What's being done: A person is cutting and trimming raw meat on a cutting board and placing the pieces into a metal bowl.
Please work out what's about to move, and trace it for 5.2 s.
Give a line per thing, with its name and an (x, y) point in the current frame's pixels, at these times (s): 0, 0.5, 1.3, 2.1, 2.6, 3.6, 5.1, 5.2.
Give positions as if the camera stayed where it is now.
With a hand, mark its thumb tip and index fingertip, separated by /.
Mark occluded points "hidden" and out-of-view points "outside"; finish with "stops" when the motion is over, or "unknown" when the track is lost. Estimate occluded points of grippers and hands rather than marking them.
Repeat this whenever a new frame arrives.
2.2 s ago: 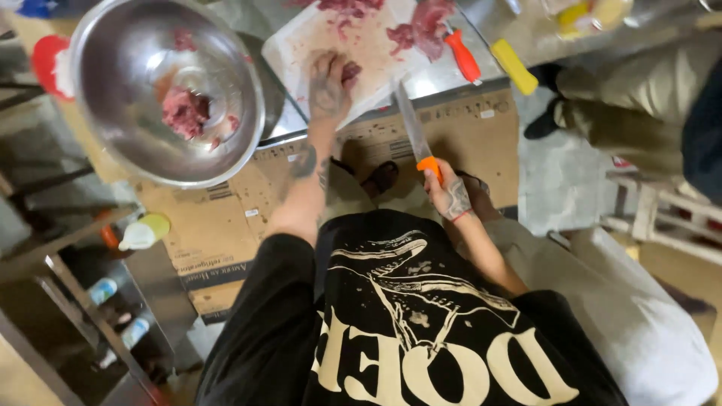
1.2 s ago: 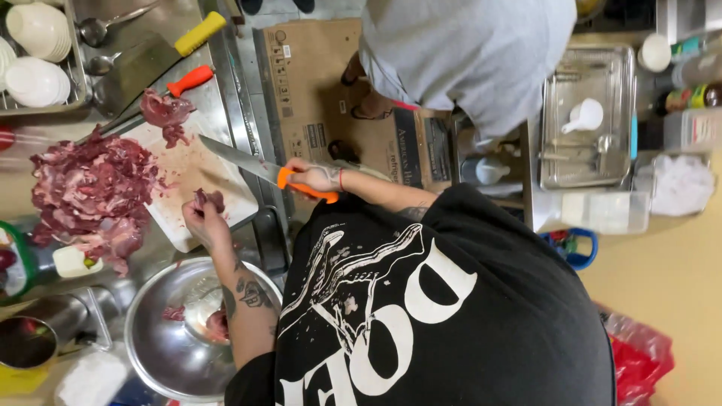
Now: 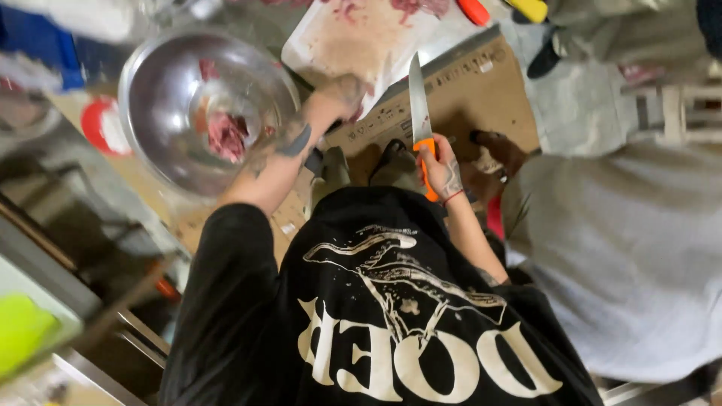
orange-handled knife: (422, 126) (403, 92) (431, 62) (419, 75) (404, 82) (386, 85) (387, 106) (387, 106)
small chunk of raw meat: (354, 104) (354, 72) (363, 55) (375, 49) (372, 57) stops
left hand: (358, 92)/(366, 93) (362, 98)/(359, 81) (391, 68)/(387, 58) (384, 42)/(377, 51) (362, 72)/(355, 56) (368, 89)/(367, 62) stops
right hand: (423, 144)/(423, 138) (411, 114)/(412, 95) (438, 81)/(439, 62) (431, 105)/(432, 84) (418, 109)/(419, 88) (404, 107)/(400, 91) (405, 122)/(399, 107) (405, 122)/(400, 107)

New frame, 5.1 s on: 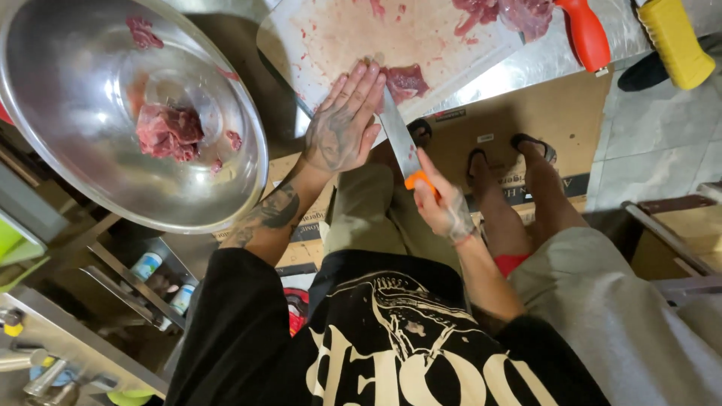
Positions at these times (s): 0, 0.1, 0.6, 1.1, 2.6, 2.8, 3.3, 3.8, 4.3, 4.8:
orange-handled knife: (403, 144) (402, 143) (386, 113) (430, 185) (414, 140) (407, 102) (403, 99) (402, 111) (403, 140) (411, 173)
left hand: (379, 125)/(383, 80) (380, 126)/(383, 81) (381, 129)/(382, 82) (339, 115)/(349, 94) (318, 57)/outside (353, 78)/(353, 40) (373, 114)/(382, 84) (373, 114)/(380, 85) (375, 115)/(381, 86) (370, 103)/(375, 74)
right hand: (419, 179)/(420, 148) (420, 177)/(421, 148) (407, 154)/(406, 120) (445, 222)/(447, 193) (427, 189)/(433, 157) (424, 156)/(430, 121) (421, 148)/(426, 113) (418, 154)/(423, 120) (419, 180)/(423, 149) (425, 205)/(428, 175)

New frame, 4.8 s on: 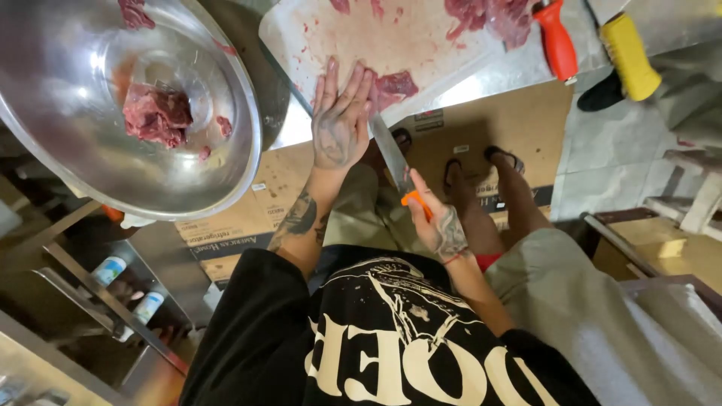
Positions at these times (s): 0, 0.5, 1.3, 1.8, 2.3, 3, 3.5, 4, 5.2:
orange-handled knife: (398, 167) (426, 196) (371, 99) (422, 134) (407, 118) (446, 115) (453, 113) (420, 108) (407, 107)
small chunk of raw meat: (391, 89) (379, 89) (388, 84) (388, 84) (387, 92) (401, 93) (388, 59) (401, 82) (386, 81)
thin slice of raw meat: hidden hidden (334, 109) outside stops
left hand: (362, 98)/(369, 70) (361, 107)/(349, 89) (353, 98)/(348, 95) (351, 50)/(354, 14) (374, 124)/(391, 94) (396, 106)/(389, 98) (390, 104)/(395, 80) (391, 101)/(396, 62) (368, 101)/(388, 64)
right hand: (412, 198)/(414, 169) (444, 224)/(440, 198) (385, 150)/(388, 120) (428, 178)/(438, 148) (416, 162)/(426, 132) (449, 157)/(459, 132) (454, 162)/(469, 134) (430, 147)/(433, 119) (421, 140)/(420, 110)

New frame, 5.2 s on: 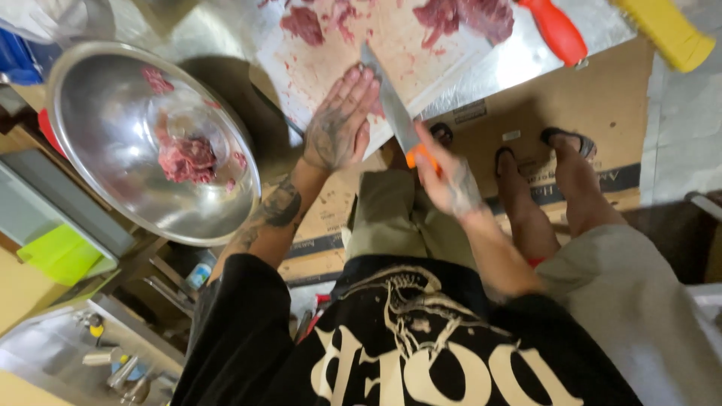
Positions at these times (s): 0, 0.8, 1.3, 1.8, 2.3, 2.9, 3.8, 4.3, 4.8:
orange-handled knife: (402, 122) (380, 114) (397, 157) (452, 184) (401, 155) (408, 165) (420, 165) (394, 144) (392, 134)
small chunk of raw meat: (373, 101) (371, 120) (373, 117) (363, 106) (362, 106) (366, 105) (371, 111) (362, 116) (357, 113)
left hand: (364, 121)/(374, 84) (370, 129)/(377, 88) (370, 122)/(380, 88) (375, 111)/(351, 88) (368, 116)/(356, 104) (358, 105)/(343, 101) (368, 159)/(372, 152) (350, 134)/(347, 99) (356, 134)/(354, 100)
right hand: (419, 154)/(417, 122) (400, 147)/(395, 115) (417, 195)/(416, 165) (467, 229)/(465, 197) (416, 195)/(419, 168) (415, 204)/(421, 174) (429, 204)/(433, 173) (412, 181)/(416, 149) (406, 172)/(411, 142)

